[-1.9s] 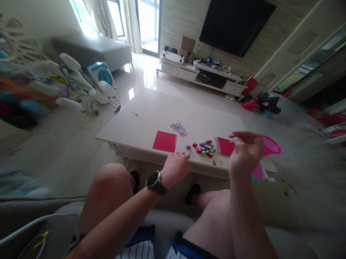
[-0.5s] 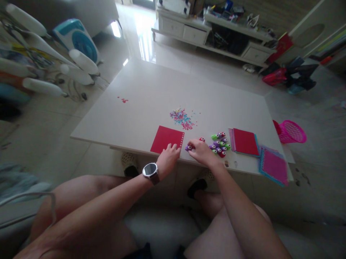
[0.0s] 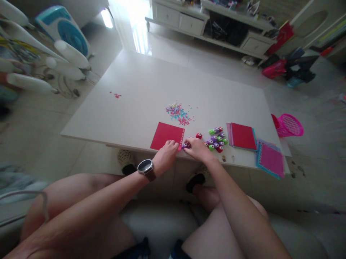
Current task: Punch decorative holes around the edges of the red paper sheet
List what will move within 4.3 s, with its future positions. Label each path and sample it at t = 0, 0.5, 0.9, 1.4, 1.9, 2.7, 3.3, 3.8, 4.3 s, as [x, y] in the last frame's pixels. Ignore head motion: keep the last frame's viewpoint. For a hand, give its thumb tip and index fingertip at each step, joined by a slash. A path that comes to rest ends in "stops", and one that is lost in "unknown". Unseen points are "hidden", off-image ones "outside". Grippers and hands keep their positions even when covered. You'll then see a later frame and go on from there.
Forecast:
purple craft punch: [184, 146] [184, 145] [184, 146] [183, 147] [182, 147] hidden hidden [190, 143] [192, 138]
left hand: [172, 151]/[177, 151] [172, 151]/[177, 151] [173, 151]/[178, 151] [173, 153]/[177, 151] [171, 159]/[177, 154] [170, 157]/[183, 145] [171, 157]/[181, 144] [173, 158]/[178, 151] unknown
right hand: [186, 148]/[184, 147] [185, 148]/[184, 147] [184, 149]/[183, 148] [183, 145]/[183, 146] [182, 146]/[183, 147] [183, 145]/[182, 145] [184, 146]/[184, 145] [191, 144]/[188, 143] [198, 142]/[195, 141]

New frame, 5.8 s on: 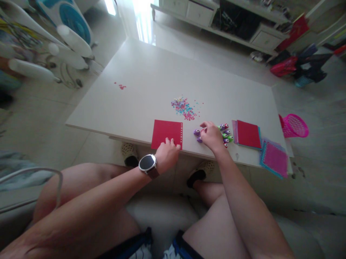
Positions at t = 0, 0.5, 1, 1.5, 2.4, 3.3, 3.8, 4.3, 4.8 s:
left hand: [176, 153]/[176, 149] [175, 155]/[178, 146] [175, 149]/[175, 150] [174, 155]/[176, 149] [175, 153]/[176, 147] [175, 155]/[176, 146] [176, 154]/[176, 147] [175, 154]/[176, 147] [172, 145]/[177, 143]
right hand: [204, 131]/[198, 127] [199, 136]/[195, 131] [196, 138]/[191, 134] [213, 134]/[208, 133] [191, 140]/[188, 138] [216, 138]/[213, 136] [215, 136]/[211, 133] [218, 143]/[214, 139] [212, 145]/[213, 144]

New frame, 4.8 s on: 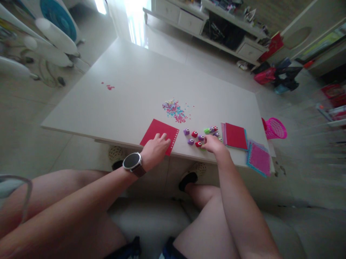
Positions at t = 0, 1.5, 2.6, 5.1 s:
green craft punch: [204, 143] [179, 145] [177, 146] [182, 144]
left hand: [163, 148]/[168, 145] [167, 149]/[170, 149] [167, 150]/[171, 148] [162, 156]/[174, 148]
right hand: [203, 148]/[203, 146] [180, 147]/[179, 145] [179, 149]/[176, 147] [184, 145]/[183, 142]

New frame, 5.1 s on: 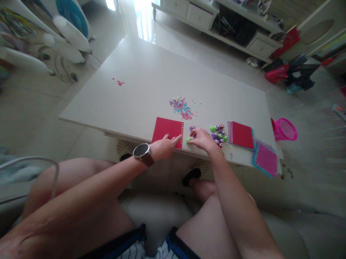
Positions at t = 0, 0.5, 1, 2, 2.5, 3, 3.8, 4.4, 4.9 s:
green craft punch: [188, 140] [196, 139] hidden hidden [197, 139] [197, 139] [197, 139] hidden hidden
red craft punch: [201, 130] [201, 130] [201, 130] [201, 130] [201, 130] [201, 130] [195, 130] [190, 138] [189, 138]
right hand: [189, 141]/[189, 138] [200, 139]/[196, 138] [194, 142]/[187, 143] [188, 132]/[184, 124] [205, 128]/[203, 122] [202, 133]/[200, 129] [195, 132]/[194, 130] [189, 140]/[186, 138] [188, 140]/[186, 139]

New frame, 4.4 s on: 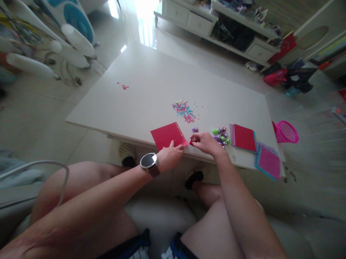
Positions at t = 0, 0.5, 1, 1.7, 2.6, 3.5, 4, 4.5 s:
left hand: [177, 156]/[185, 154] [177, 157]/[186, 154] [177, 158]/[184, 155] [175, 156]/[184, 152] [176, 156]/[186, 152] [177, 154]/[189, 146] [176, 154]/[191, 146] unknown

